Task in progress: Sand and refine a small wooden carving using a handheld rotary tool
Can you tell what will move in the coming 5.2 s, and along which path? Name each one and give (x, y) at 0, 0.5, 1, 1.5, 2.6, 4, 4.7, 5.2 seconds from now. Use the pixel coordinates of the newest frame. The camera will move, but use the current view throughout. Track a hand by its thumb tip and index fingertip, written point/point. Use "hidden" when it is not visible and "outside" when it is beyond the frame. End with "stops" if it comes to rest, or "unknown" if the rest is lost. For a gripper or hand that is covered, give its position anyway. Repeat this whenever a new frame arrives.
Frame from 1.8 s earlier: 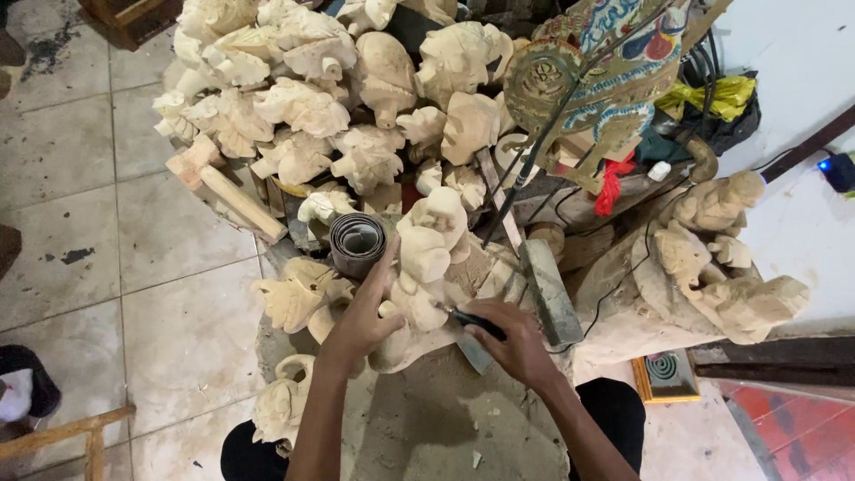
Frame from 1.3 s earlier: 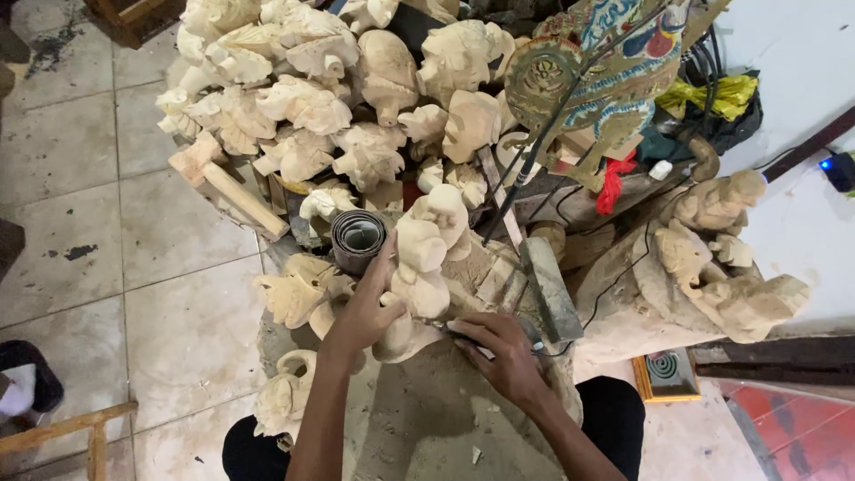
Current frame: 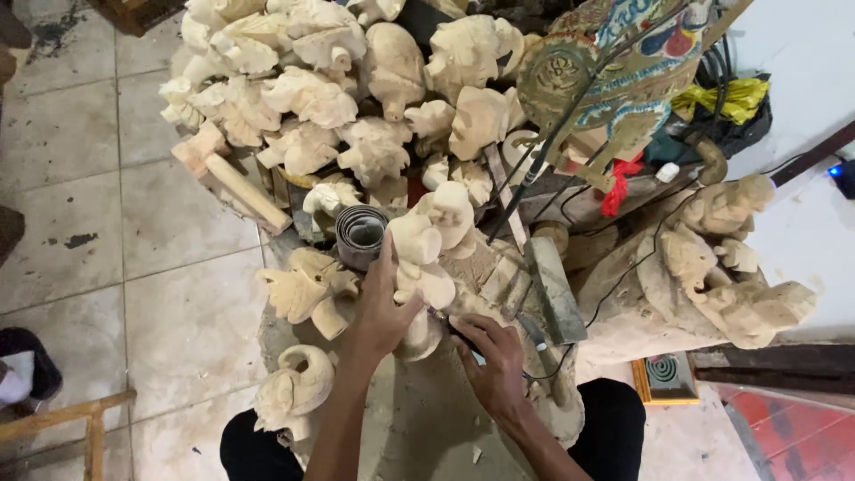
black corded rotary tool: (478, 350) (480, 346) (482, 342) (485, 338) (485, 333) (490, 333) (484, 335) (484, 338)
left hand: (424, 293)/(386, 229) (427, 297)/(386, 229) (424, 287)/(387, 230) (424, 288)/(389, 231) (419, 291)/(389, 230) (421, 285)/(393, 227) (410, 280)/(391, 226) (412, 286)/(397, 226)

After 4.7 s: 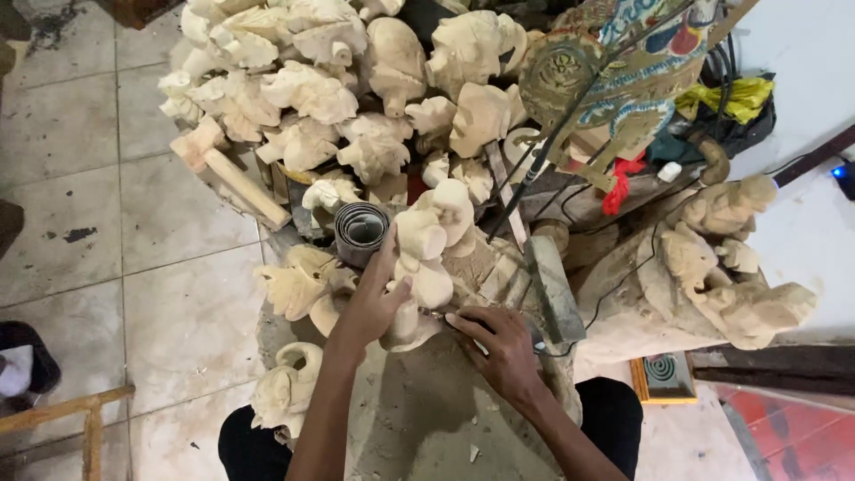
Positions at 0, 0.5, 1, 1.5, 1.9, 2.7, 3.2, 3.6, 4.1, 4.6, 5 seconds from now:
black corded rotary tool: (484, 333) (484, 336) (488, 330) (486, 326) (486, 324) (492, 316) (498, 303) stops
left hand: (410, 278)/(392, 223) (412, 284)/(397, 223) (415, 290)/(399, 229) (413, 301)/(401, 231) (419, 295)/(404, 231) (423, 305)/(413, 231) (427, 293)/(414, 224) stops
right hand: (457, 335)/(451, 317) (457, 333)/(453, 313) (464, 324)/(457, 302) (464, 321)/(458, 297) (461, 323)/(454, 300) (461, 313)/(448, 299) (464, 302)/(453, 296) (463, 298)/(451, 297) (464, 306)/(456, 305) stops

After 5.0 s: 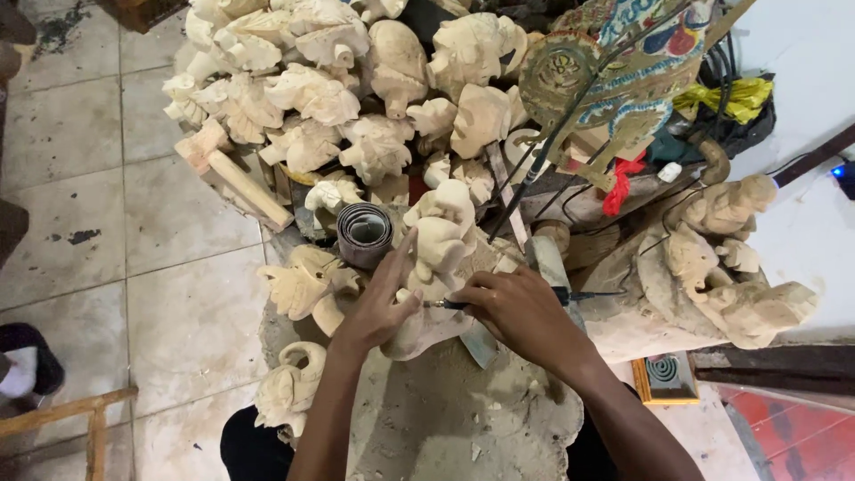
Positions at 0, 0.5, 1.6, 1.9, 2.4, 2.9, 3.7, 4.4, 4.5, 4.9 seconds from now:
black corded rotary tool: (494, 302) (496, 297) (496, 312) (497, 319) (492, 326) (493, 333) (492, 330) (491, 319) (494, 314) (492, 328)
left hand: (426, 289)/(415, 221) (425, 295)/(416, 226) (421, 301)/(414, 229) (419, 305)/(413, 233) (409, 309)/(408, 235) (411, 302)/(403, 233) (409, 295)/(401, 230) (413, 308)/(407, 236) stops
right hand: (464, 308)/(456, 309) (462, 300)/(454, 299) (464, 318)/(452, 314) (472, 319)/(460, 309) (469, 319)/(462, 306) (461, 331)/(456, 317) (467, 331)/(463, 312) (472, 311)/(466, 298) (476, 304)/(469, 289) (467, 329)/(457, 310)

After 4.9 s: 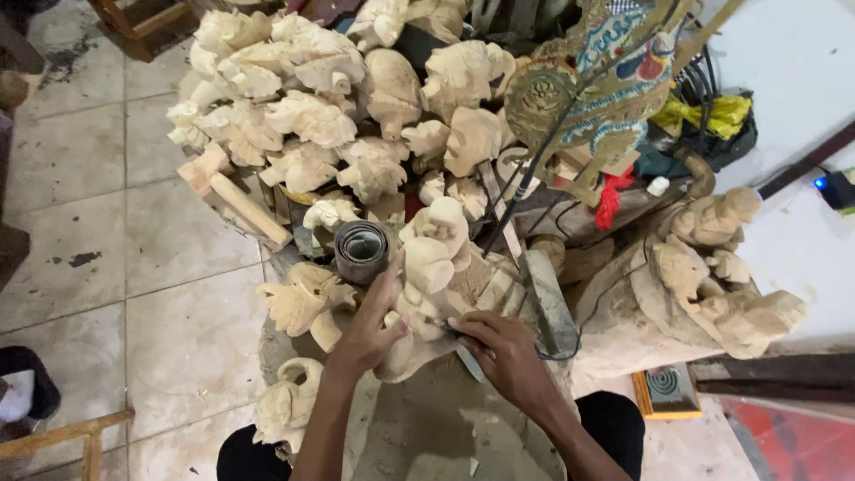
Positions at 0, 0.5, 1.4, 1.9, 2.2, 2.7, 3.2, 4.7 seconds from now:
left hand: (410, 317)/(402, 253) (417, 313)/(402, 251) (412, 298)/(383, 242) (410, 289)/(383, 237) stops

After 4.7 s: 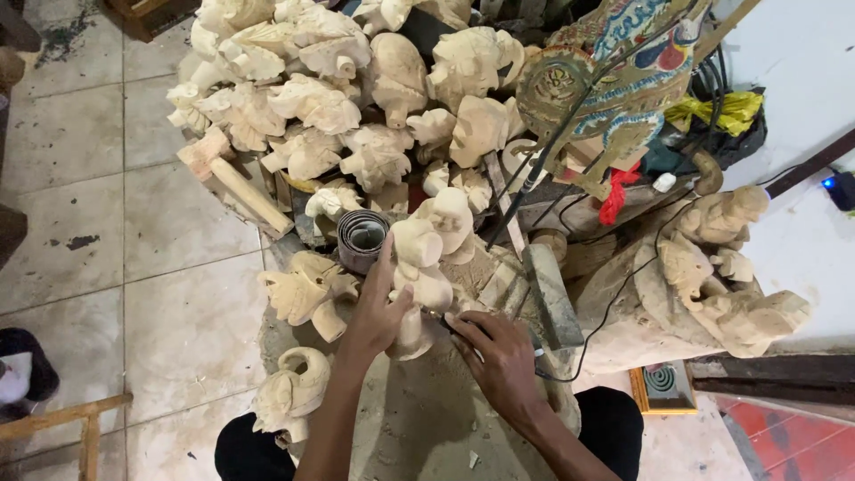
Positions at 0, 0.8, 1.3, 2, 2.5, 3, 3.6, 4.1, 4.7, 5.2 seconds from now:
black corded rotary tool: (482, 346) (481, 348) (482, 339) (482, 325) (486, 328) (492, 324) (492, 327) (481, 333) (483, 338) (483, 350)
left hand: (410, 283)/(390, 231) (411, 284)/(389, 230) (408, 287)/(389, 233) (415, 297)/(397, 235) (422, 298)/(403, 232) (416, 290)/(401, 229) (416, 295)/(401, 231) (419, 300)/(404, 237) (422, 302)/(405, 237) (416, 296)/(398, 234)
right hand: (454, 338)/(452, 320) (453, 341)/(450, 321) (460, 340)/(454, 322) (463, 326)/(455, 306) (458, 323)/(446, 307) (474, 315)/(464, 302) (475, 317)/(469, 303) (459, 329)/(455, 308) (455, 332)/(447, 315) (457, 351)/(452, 333)

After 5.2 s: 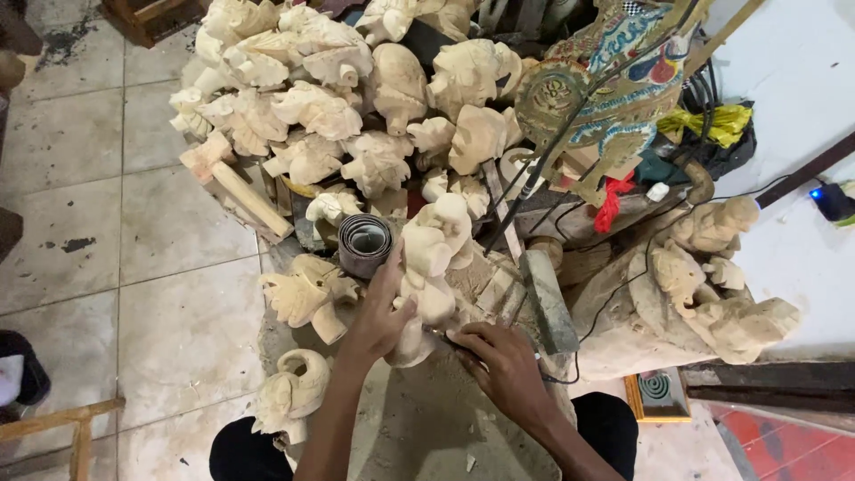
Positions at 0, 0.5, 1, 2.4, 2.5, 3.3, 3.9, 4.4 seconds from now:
black corded rotary tool: (481, 353) (486, 333) (487, 332) (484, 344) (483, 341) (476, 340) (483, 330) (485, 320)
left hand: (417, 299)/(399, 237) (410, 300)/(403, 236) (407, 295)/(403, 237) (417, 293)/(404, 240) (418, 290)/(407, 242) (425, 295)/(403, 242) (442, 335)/(403, 258) (445, 339)/(384, 254)
right hand: (455, 354)/(451, 335) (466, 339)/(453, 327) (467, 340)/(452, 334) (464, 345)/(459, 330) (462, 343)/(458, 326) (459, 337)/(454, 313) (459, 329)/(451, 307) (454, 317)/(436, 302)

